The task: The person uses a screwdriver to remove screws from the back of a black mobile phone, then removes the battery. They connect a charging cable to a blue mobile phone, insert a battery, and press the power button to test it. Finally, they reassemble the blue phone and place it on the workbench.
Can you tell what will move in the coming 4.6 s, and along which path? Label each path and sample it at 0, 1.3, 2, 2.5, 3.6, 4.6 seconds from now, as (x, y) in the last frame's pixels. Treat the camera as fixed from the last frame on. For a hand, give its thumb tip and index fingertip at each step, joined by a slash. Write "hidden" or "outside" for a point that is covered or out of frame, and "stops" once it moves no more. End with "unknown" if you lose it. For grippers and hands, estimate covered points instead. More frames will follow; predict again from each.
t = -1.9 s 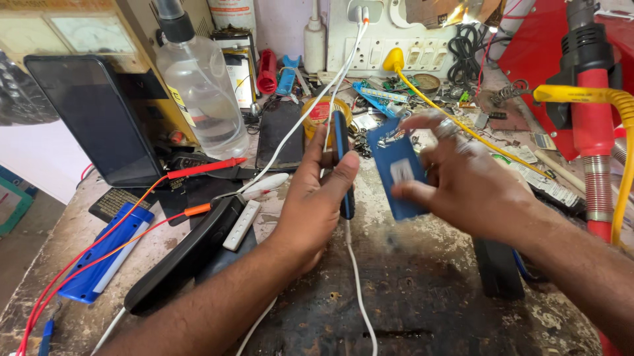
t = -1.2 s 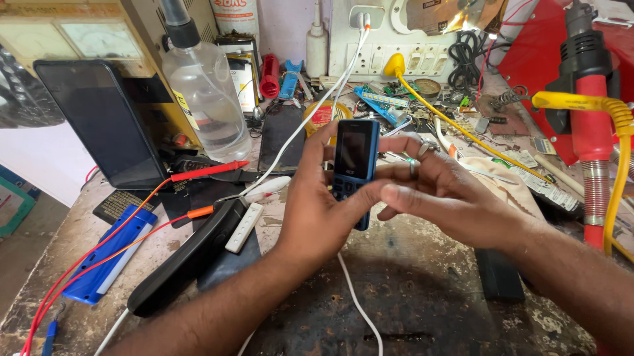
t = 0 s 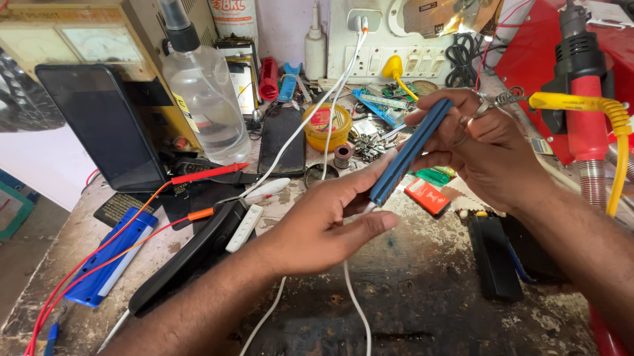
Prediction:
blue keypad phone: (410, 153) (388, 172) (404, 158) (374, 184) (351, 153) (339, 153)
blue phone back cover: (414, 156) hidden hidden hidden (348, 157) (339, 154)
white charging cable: (357, 302) (348, 313) (351, 304) (369, 319) (446, 301) (433, 294)
left hand: (393, 223)/(398, 152) (387, 225)/(365, 182) (370, 187)/(384, 160) (385, 168)/(381, 149) (343, 151)/(336, 131) (337, 164)/(340, 119)
right hand: (451, 122)/(423, 109) (398, 173)/(389, 123) (402, 169)/(404, 114) (374, 201)/(380, 178) (380, 205)/(378, 166) (388, 188)/(379, 166)

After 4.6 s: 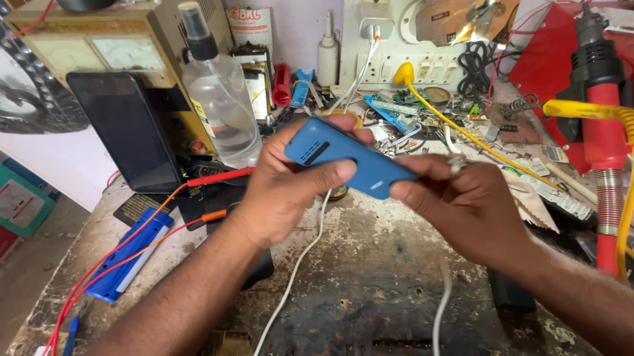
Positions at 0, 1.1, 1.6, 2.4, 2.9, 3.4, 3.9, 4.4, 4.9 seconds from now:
blue keypad phone: (350, 158) (350, 159) (356, 165) (354, 160) (362, 161) (362, 153) (373, 172) (357, 183) (335, 176)
blue phone back cover: (350, 159) (349, 165) (354, 171) (350, 165) (361, 164) hidden hidden hidden hidden
white charging cable: (443, 302) (460, 297) (460, 302) (478, 297) (510, 281) (452, 286) (406, 297) (362, 314) (314, 316)
left hand: (347, 169)/(352, 125) (344, 170)/(335, 150) (344, 181)/(336, 160) (338, 166)/(329, 145) (337, 162)/(336, 150) (337, 150)/(324, 106) (363, 182)/(345, 99) (365, 188)/(360, 157) (358, 167)/(351, 156)
right hand: (398, 194)/(390, 172) (408, 193)/(413, 169) (408, 191)/(410, 165) (427, 192)/(420, 155) (404, 191)/(394, 158) (412, 185)/(400, 152) (395, 190)/(377, 185) (373, 212)/(363, 209) (452, 169)/(453, 155)

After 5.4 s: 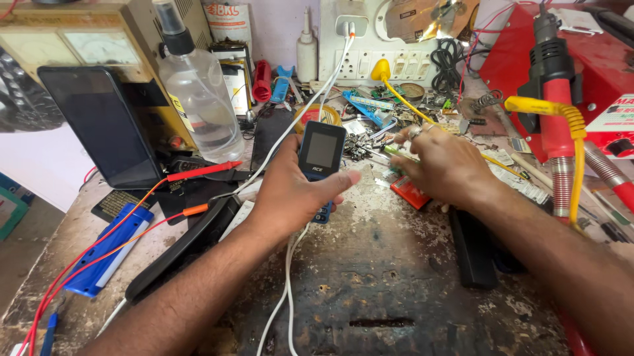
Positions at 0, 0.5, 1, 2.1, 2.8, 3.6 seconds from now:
blue keypad phone: (319, 172) (201, 160) (79, 218) (95, 245) stops
white charging cable: (290, 311) outside outside (283, 227) stops
bunch of green screwdrivers and tweezers: (408, 160) (416, 156) (429, 122) (478, 113) (476, 175) (483, 188)
beige cleaning cloth: (463, 195) (444, 201) (437, 180) (465, 186) (447, 194) (374, 241)
left hand: (353, 175)/(326, 147) (237, 150)/(199, 124) (113, 213)/(86, 215) (123, 185)/(83, 175) (438, 183)/(439, 167) (395, 191)/(377, 169)
right hand: (394, 161)/(412, 153) (415, 165)/(420, 150) (428, 126)/(426, 137) (473, 98)/(450, 104) (450, 181)/(472, 187) (466, 200)/(478, 207)

